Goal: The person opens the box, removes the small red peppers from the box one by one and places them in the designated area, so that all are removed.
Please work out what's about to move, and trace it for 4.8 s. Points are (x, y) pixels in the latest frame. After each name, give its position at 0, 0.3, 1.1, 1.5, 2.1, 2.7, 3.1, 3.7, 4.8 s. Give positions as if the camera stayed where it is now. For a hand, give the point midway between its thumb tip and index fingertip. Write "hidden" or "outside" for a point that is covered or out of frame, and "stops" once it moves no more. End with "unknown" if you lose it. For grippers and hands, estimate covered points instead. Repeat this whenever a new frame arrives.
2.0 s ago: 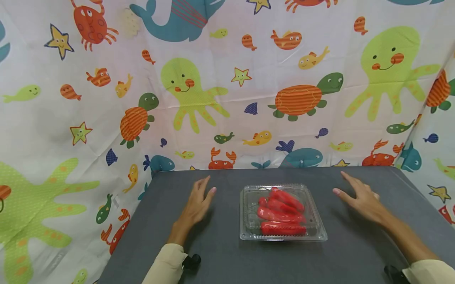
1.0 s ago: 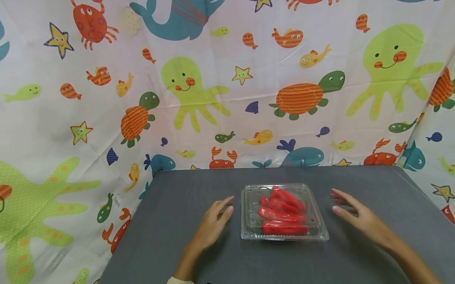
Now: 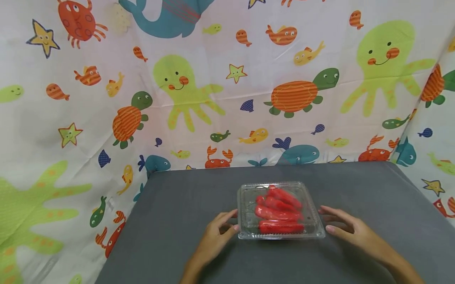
left hand: (241, 216) (244, 219) (244, 219) (244, 219) (249, 222) (250, 222) (248, 222) stops
right hand: (323, 214) (321, 219) (318, 223) (317, 220) (316, 223) (316, 221) (316, 222) (317, 222) (319, 219)

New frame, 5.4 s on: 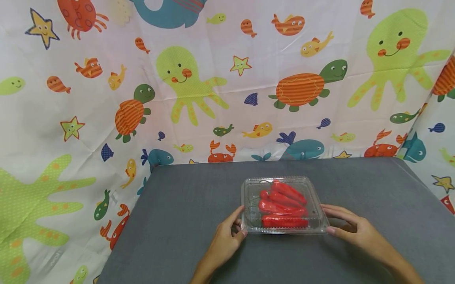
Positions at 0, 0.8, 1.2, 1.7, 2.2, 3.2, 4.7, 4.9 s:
right hand: (323, 214) (324, 212) (323, 209) (323, 205) (322, 199) (317, 187) (309, 178) (308, 179)

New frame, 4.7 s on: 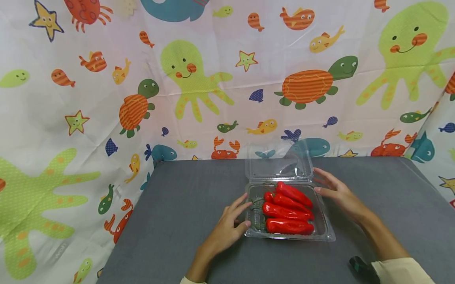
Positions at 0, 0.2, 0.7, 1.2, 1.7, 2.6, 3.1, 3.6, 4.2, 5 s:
right hand: (314, 177) (313, 178) (315, 178) (318, 181) (316, 184) (301, 203) (296, 212) (293, 216) (292, 220) (291, 221)

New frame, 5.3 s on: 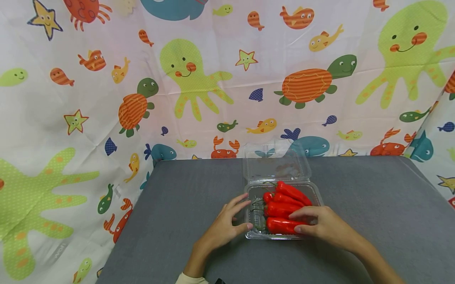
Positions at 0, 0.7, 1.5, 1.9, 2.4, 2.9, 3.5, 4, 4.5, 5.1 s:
small red pepper: (288, 226) (288, 227) (292, 215) (298, 200) (309, 188) (318, 178) (328, 177) (332, 183) stops
right hand: (293, 222) (293, 223) (298, 214) (305, 202) (316, 191) (324, 182) (335, 182) (336, 185) (339, 189) (339, 190)

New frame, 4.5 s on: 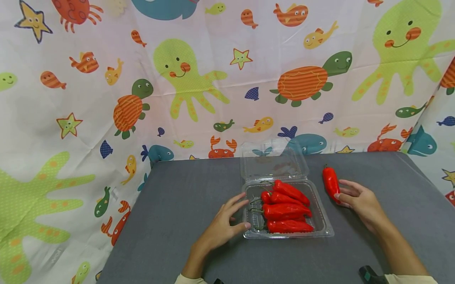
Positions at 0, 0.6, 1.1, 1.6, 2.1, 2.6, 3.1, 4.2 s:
right hand: (336, 186) (337, 188) (339, 188) (340, 185) (327, 183) (310, 191) (297, 202) (291, 211)

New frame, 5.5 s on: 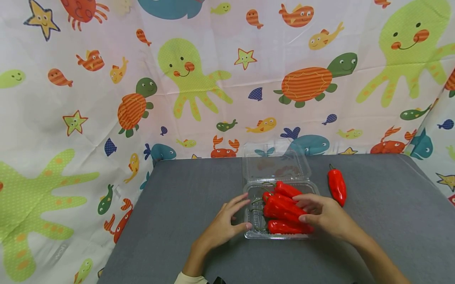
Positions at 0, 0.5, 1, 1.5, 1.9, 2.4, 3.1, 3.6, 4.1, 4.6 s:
small red pepper: (287, 211) (293, 199) (306, 188) (324, 181) (332, 178) (341, 175) (352, 179) (355, 184) (356, 187) (354, 188)
right hand: (296, 208) (302, 200) (313, 190) (330, 181) (338, 179) (345, 178) (355, 182) (361, 187) stops

